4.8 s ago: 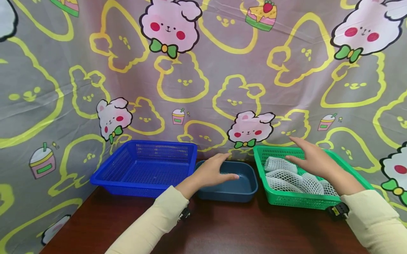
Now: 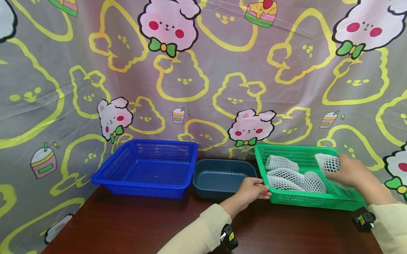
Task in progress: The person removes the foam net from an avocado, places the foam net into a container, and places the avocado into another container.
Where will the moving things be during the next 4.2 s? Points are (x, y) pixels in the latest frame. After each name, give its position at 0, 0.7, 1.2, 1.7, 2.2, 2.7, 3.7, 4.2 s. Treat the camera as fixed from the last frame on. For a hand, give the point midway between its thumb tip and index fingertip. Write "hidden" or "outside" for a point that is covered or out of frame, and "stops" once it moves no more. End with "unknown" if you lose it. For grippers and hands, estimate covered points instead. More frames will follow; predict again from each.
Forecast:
white foam net sleeve: (329, 164) (307, 161) (288, 168) (273, 179) (257, 190) (243, 203) (223, 215) (221, 215)
dark green avocado: (333, 165) (311, 162) (291, 170) (276, 181) (260, 192) (246, 204) (226, 215) (224, 215)
left hand: (268, 185) (263, 186) (252, 186) (243, 192) (230, 198) (220, 202) (206, 211) (205, 210)
right hand: (333, 166) (308, 163) (290, 170) (273, 180) (259, 193) (246, 205) (226, 216) (223, 216)

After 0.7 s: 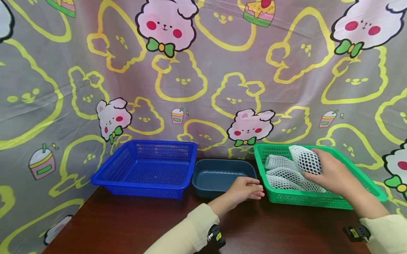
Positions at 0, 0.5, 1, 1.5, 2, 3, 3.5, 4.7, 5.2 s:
white foam net sleeve: (307, 160) (287, 167) (272, 179) (256, 190) (242, 203) (222, 215) (220, 215) (224, 214) (225, 214)
dark green avocado: (310, 162) (291, 169) (275, 181) (259, 192) (245, 204) (225, 215) stops
left hand: (262, 185) (252, 186) (242, 192) (230, 198) (220, 202) (206, 211) (204, 210) (206, 213) (209, 208)
right hand: (307, 163) (289, 169) (272, 180) (258, 192) (245, 205) (226, 216) (223, 216) (233, 215) (233, 216)

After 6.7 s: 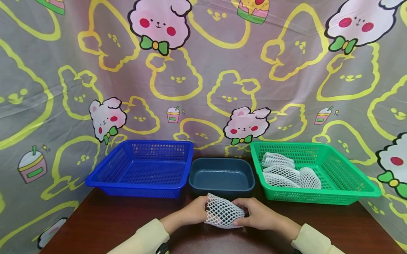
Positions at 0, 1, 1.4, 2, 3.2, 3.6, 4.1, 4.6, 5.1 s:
white foam net sleeve: (224, 212) (219, 212) (221, 212) (222, 214) (224, 215) (227, 212) (234, 202) (228, 184) (215, 168)
dark green avocado: (220, 212) (210, 211) (205, 210) (201, 212) (199, 213) (198, 212) (196, 209) stops
left hand: (208, 213) (205, 211) (204, 211) (201, 214) (200, 215) (198, 214) (194, 211) stops
right hand: (231, 216) (232, 214) (234, 213) (235, 214) (230, 216) (234, 213) (241, 202) (234, 186) (219, 171)

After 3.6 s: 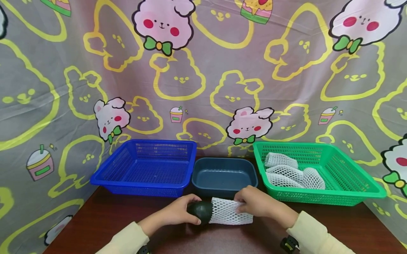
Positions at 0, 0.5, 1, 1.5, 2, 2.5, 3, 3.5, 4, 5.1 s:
white foam net sleeve: (230, 212) (238, 202) (232, 184) (218, 168) (214, 168) (208, 172) (205, 172) (206, 174) stops
right hand: (237, 212) (244, 202) (237, 186) (222, 171) (216, 171) (210, 174) (209, 176) (210, 179) stops

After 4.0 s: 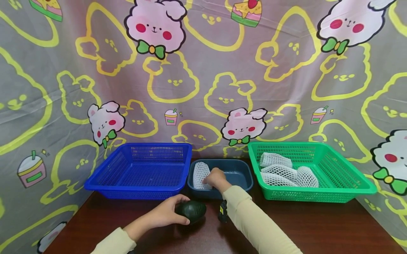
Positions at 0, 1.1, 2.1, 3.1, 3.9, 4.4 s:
dark green avocado: (191, 210) (189, 210) (185, 204) (162, 172) (134, 164) (124, 168)
left hand: (190, 212) (189, 213) (184, 205) (160, 174) (132, 166) (121, 171)
right hand: (206, 182) (208, 182) (210, 175) (183, 180) stops

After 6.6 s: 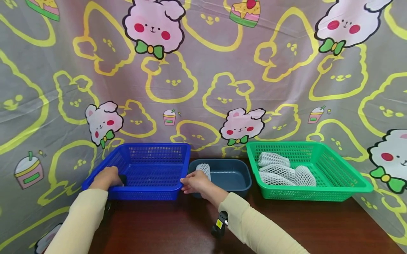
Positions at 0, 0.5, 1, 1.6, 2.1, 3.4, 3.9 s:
left hand: (117, 182) (121, 171) (139, 163) (181, 166) (210, 172) (254, 178) (257, 178)
right hand: (181, 181) (189, 175) (208, 168) (238, 164) (263, 158) (307, 162) unknown

